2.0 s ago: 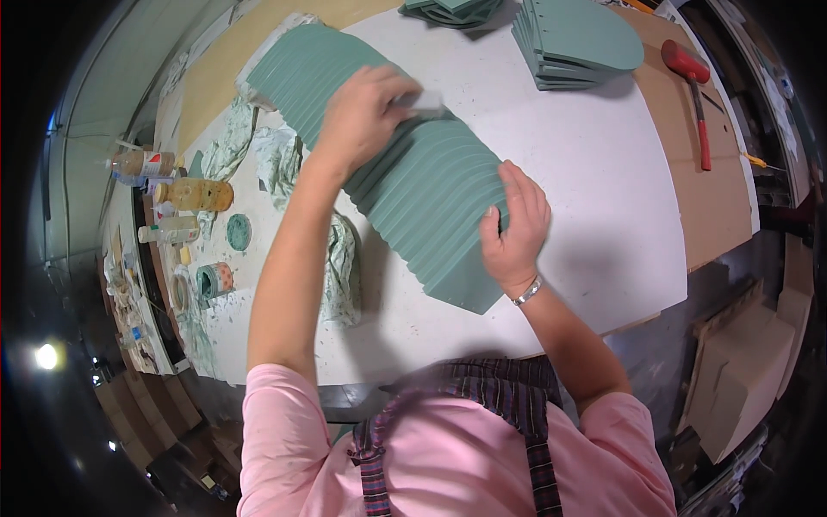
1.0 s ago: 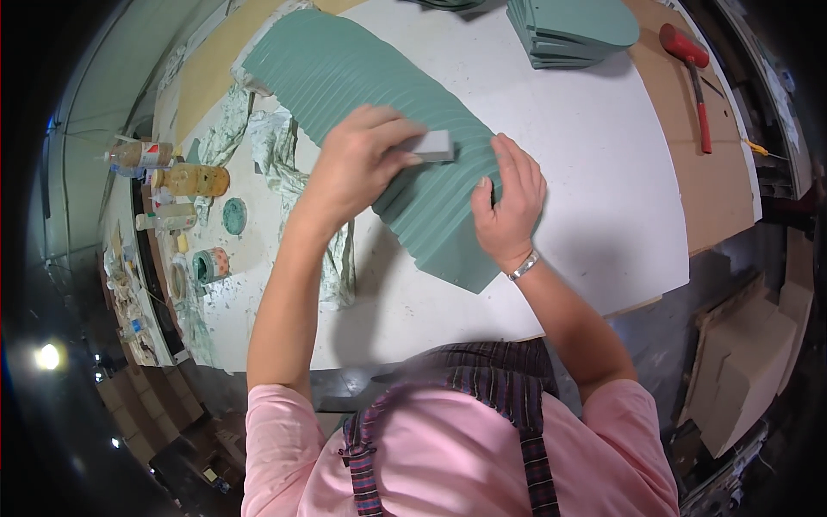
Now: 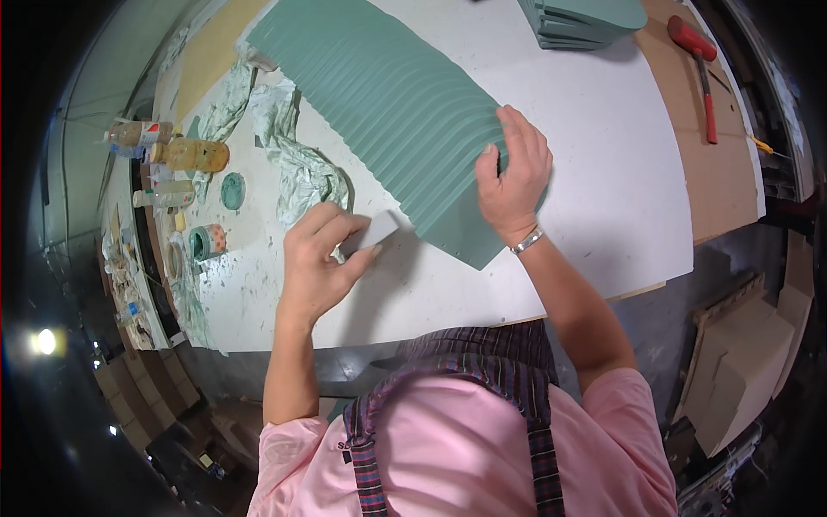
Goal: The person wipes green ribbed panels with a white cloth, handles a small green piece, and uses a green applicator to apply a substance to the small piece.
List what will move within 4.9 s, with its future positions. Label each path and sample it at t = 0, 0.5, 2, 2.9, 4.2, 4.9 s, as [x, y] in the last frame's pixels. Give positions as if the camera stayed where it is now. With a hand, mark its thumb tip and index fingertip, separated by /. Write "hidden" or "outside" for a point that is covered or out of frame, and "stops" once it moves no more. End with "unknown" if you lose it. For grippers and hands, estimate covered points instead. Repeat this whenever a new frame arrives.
small grey sponge block: [376, 230] [438, 140] [309, 129] [280, 101] [224, 170] [220, 197]
white cloth with green stains: [304, 174] [304, 174] [304, 174] [304, 174] [304, 174] [257, 130]
left hand: [370, 247]/[365, 221] [429, 157]/[425, 133] [319, 147]/[308, 137] [291, 120]/[288, 102] [237, 179]/[228, 172] [298, 169]/[291, 143]
right hand: [486, 150]/[501, 112] [492, 148]/[503, 112] [509, 155]/[510, 116] stops

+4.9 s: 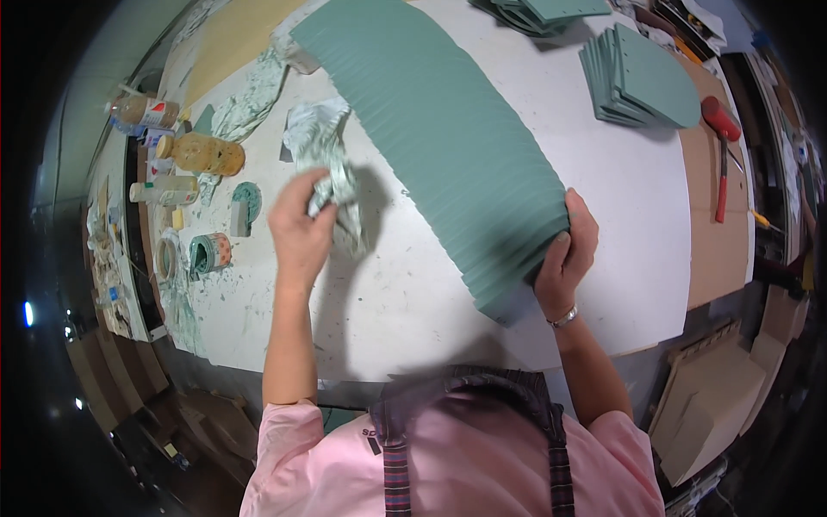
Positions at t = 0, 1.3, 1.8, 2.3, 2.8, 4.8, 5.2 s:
small grey sponge block: [239, 217] [239, 217] [239, 217] [239, 217] [239, 217] [238, 216] [308, 86]
white cloth with green stains: [336, 187] [399, 113] [403, 53] [378, 57] [382, 56] [356, 233] [356, 233]
left hand: [336, 205]/[333, 175] [393, 65]/[400, 43] [365, 69]/[393, 49] [344, 73]/[371, 53] [380, 76]/[376, 61] [239, 231]/[229, 227] [293, 116]/[288, 90]
right hand: [563, 231]/[570, 195] [541, 234]/[554, 195] [546, 237]/[559, 198] [550, 240]/[563, 200] [556, 247]/[567, 206] [576, 244]/[583, 205] [566, 245]/[574, 206]

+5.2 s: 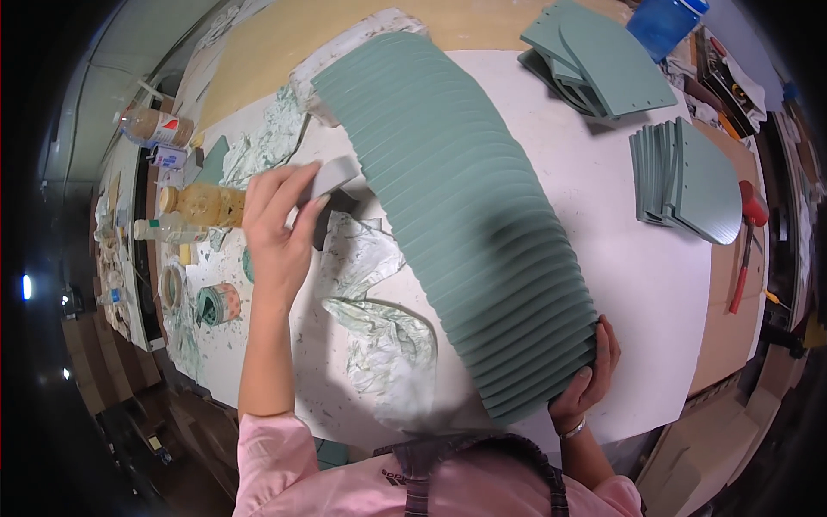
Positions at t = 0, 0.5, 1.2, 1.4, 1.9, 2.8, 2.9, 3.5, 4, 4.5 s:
small grey sponge block: [333, 174] [437, 97] [424, 116] [410, 133] [408, 126] [368, 139] [404, 158] [414, 153] [347, 190] [394, 184]
left hand: [315, 198]/[310, 167] [405, 115]/[422, 89] [393, 132]/[409, 108] [388, 145]/[402, 121] [384, 141]/[398, 114] [376, 168]/[367, 144] [383, 169]/[376, 143] [409, 172]/[399, 149] [358, 205]/[347, 186] [392, 195]/[377, 181]

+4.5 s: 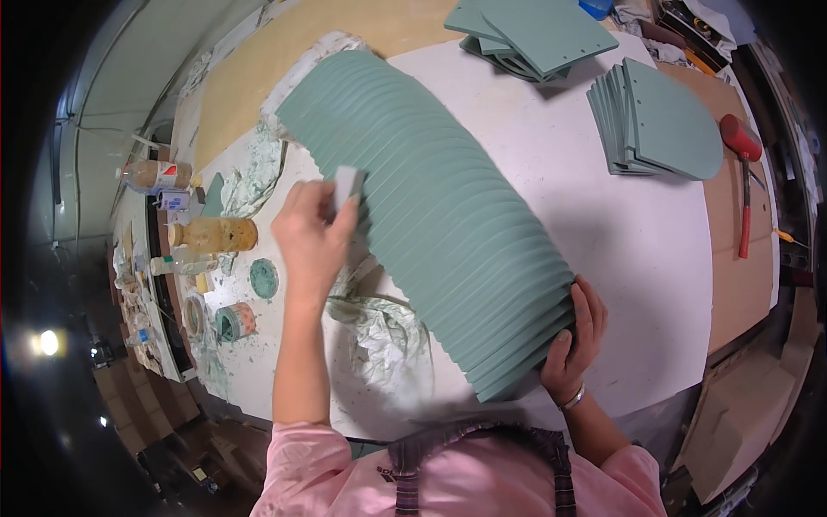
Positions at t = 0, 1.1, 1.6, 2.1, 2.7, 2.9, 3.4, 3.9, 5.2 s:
small grey sponge block: [348, 186] [356, 213] [402, 170] [424, 107] [392, 114] [336, 173] [333, 106] [332, 77] [235, 274]
left hand: [351, 196]/[336, 187] [350, 233]/[336, 217] [388, 192]/[387, 165] [408, 115]/[412, 93] [392, 134]/[378, 118] [340, 186]/[324, 177] [334, 120]/[317, 118] [335, 87]/[316, 91] [241, 276]/[232, 278]

